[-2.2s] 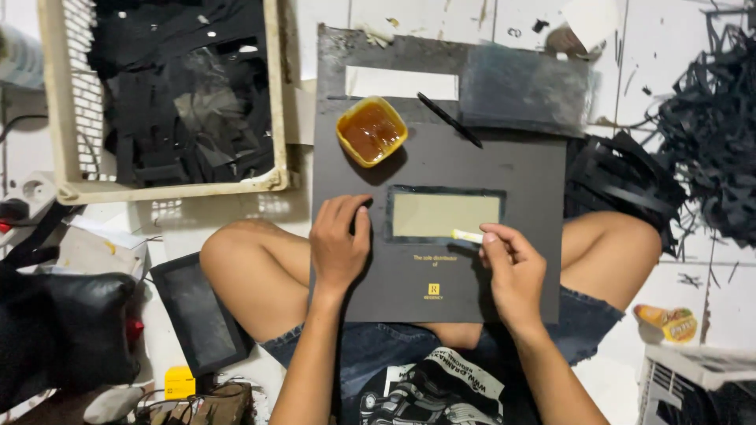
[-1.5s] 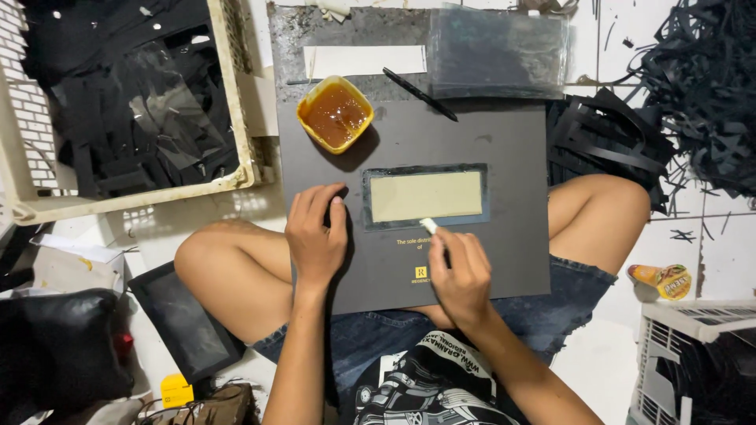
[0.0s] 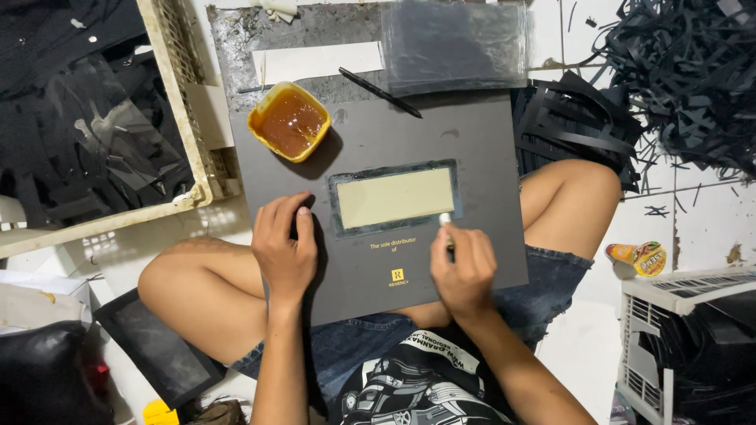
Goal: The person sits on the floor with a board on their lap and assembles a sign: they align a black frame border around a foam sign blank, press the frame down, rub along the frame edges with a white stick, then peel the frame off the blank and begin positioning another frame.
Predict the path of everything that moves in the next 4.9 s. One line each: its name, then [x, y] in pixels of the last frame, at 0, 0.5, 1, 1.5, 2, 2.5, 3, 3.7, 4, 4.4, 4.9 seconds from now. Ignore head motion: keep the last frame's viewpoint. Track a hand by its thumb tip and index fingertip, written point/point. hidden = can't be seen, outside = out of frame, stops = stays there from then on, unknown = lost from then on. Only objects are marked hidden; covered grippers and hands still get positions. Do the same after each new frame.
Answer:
white glue stick applicator: [446, 223] [375, 245] [334, 247] [273, 126] [332, 148] [482, 210] [452, 221] [467, 215] [462, 200] [466, 213] [461, 222]
left hand: [303, 207]/[311, 194] [302, 208]/[310, 196] [295, 208]/[301, 194] [292, 211]/[297, 198] [288, 210]/[294, 198] [296, 210]/[303, 198] [303, 205]/[310, 193] stops
right hand: [445, 227]/[445, 228] [380, 255]/[378, 252] [338, 257]/[336, 256] [289, 127]/[287, 121] [359, 131]/[352, 135] [508, 206]/[503, 203] [457, 223]/[457, 219] [470, 217]/[470, 216] [463, 205]/[464, 204] [472, 221]/[473, 219] [463, 229]/[464, 228]

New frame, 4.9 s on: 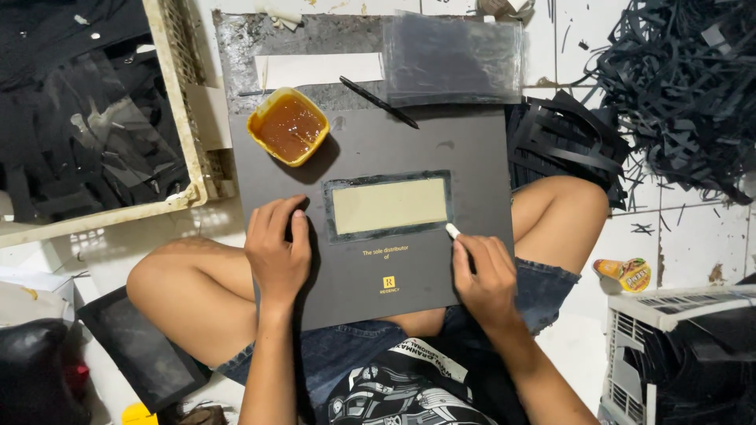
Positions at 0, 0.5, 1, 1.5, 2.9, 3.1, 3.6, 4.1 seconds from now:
white glue stick applicator: [454, 233] [436, 241] [449, 207] [344, 118] [352, 134] stops
clear plastic sheet: hidden hidden hidden hidden hidden hidden [455, 67] [511, 85]
left hand: [299, 210]/[306, 198] [298, 211]/[305, 199] [290, 213]/[301, 206] [288, 212]/[296, 205] [362, 197]/[368, 187] [377, 156]/[382, 143] [410, 102]/[404, 75] [476, 119]/[478, 93]
right hand: [456, 240]/[457, 239] [441, 244]/[442, 246] [452, 222]/[461, 211] [341, 138]/[344, 129] [374, 98]/[384, 87] [387, 99]/[391, 95] [451, 84]/[439, 97] [627, 106]/[612, 105]

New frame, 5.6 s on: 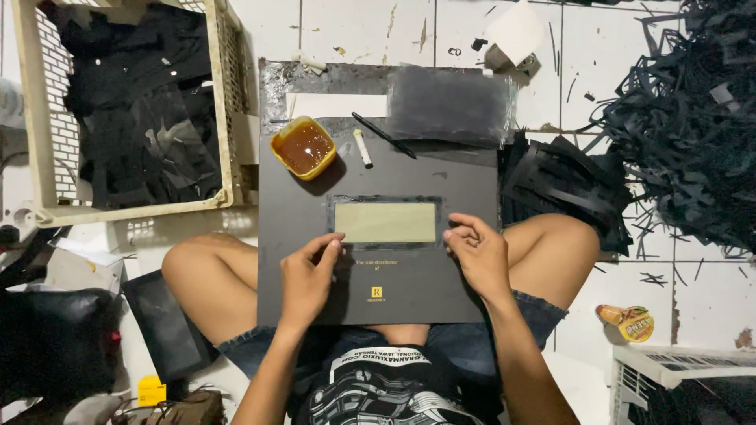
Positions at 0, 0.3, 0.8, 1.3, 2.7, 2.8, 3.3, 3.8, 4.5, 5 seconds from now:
left hand: [335, 247]/[343, 239] [337, 236]/[340, 228] [337, 231]/[341, 222] [335, 227]/[339, 218] [336, 227]/[329, 211] [334, 228]/[326, 211] [336, 227]/[326, 210] stops
right hand: [447, 237]/[450, 218] [444, 229]/[449, 217] [443, 224]/[444, 213] [457, 219]/[450, 211] [440, 228]/[436, 217] [440, 229]/[437, 216] [438, 228]/[436, 209] [436, 230]/[434, 211] [436, 233]/[434, 211] [434, 237]/[433, 211]

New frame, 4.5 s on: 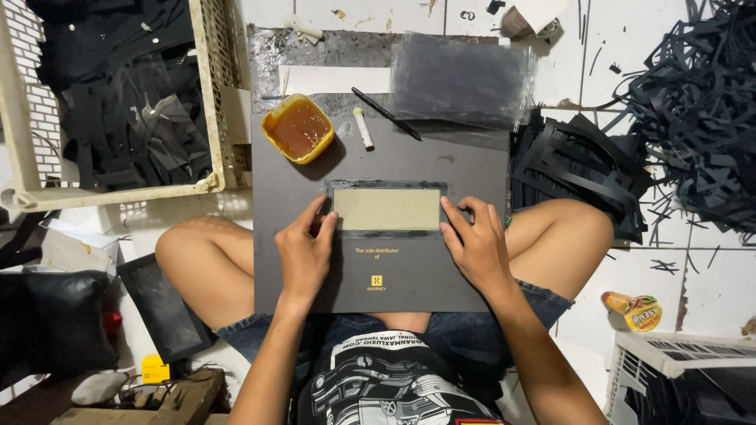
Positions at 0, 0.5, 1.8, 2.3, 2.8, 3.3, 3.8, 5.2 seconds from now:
left hand: [335, 216]/[327, 195] [334, 215]/[325, 193] [333, 215]/[327, 204] [331, 231]/[323, 206] [322, 233]/[321, 204] [327, 234]/[318, 195] [329, 237]/[321, 194] [323, 210]/[328, 192]
right hand: [440, 222]/[439, 199] [438, 226]/[438, 199] [439, 225]/[437, 198] [437, 224]/[436, 197] [437, 225]/[432, 205] [376, 252]/[362, 235] [443, 256]/[433, 240] [428, 211]/[423, 191]

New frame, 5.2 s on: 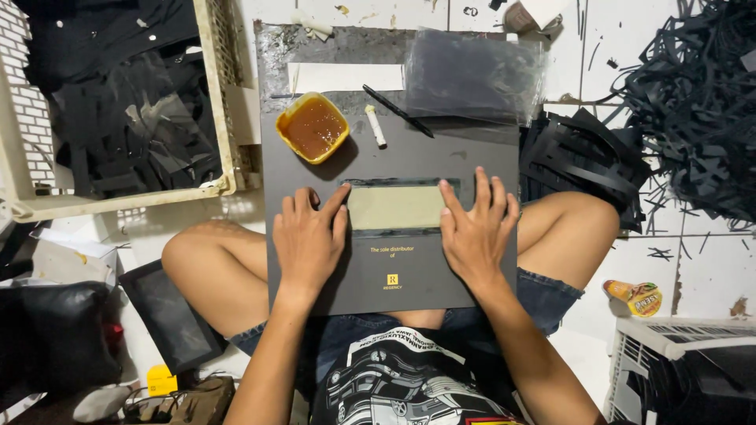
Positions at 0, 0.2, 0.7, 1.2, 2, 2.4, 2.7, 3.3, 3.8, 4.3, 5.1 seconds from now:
left hand: [342, 210]/[346, 192] [345, 212]/[348, 188] [352, 218]/[351, 189] [373, 221]/[373, 186] [402, 226]/[409, 192] [401, 226]/[404, 192] [341, 220]/[348, 195] [329, 222]/[332, 190] [325, 214]/[339, 194] [332, 214]/[339, 192] [347, 234]/[346, 190]
right hand: [447, 208]/[441, 189] [457, 207]/[452, 184] [450, 210]/[448, 183] [439, 213]/[438, 186] [418, 213]/[412, 188] [449, 212]/[440, 190] [460, 217]/[471, 186] [455, 224]/[466, 189] [351, 221]/[340, 197] [350, 261]/[339, 239] [422, 254]/[412, 236]

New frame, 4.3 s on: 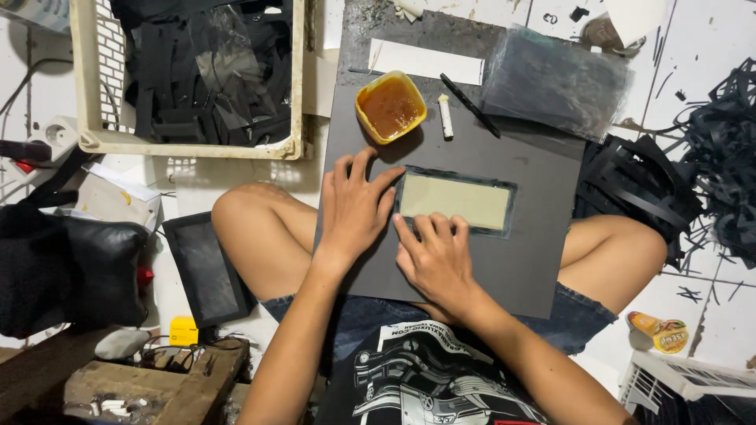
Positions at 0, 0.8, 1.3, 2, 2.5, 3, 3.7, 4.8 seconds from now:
black rectangular frame border: [455, 202] [455, 202] [455, 202] [455, 202] [455, 202] [465, 200] [507, 257] [452, 258]
clear plastic sheet: [455, 202] [455, 202] [455, 202] [455, 202] [455, 202] [465, 200] [507, 257] [452, 258]
left hand: [391, 192]/[402, 172] [400, 215]/[408, 171] [400, 216]/[409, 171] [397, 201]/[404, 156] [409, 190]/[398, 158] [415, 181]/[413, 169] [487, 293]/[496, 296] [400, 260]/[410, 232]
right hand: [400, 242]/[394, 218] [470, 249]/[463, 229] [516, 252]/[508, 237] [510, 223]/[513, 202] [513, 212]/[545, 182] [514, 210]/[537, 182] [535, 239]/[550, 200] [497, 283]/[507, 246]

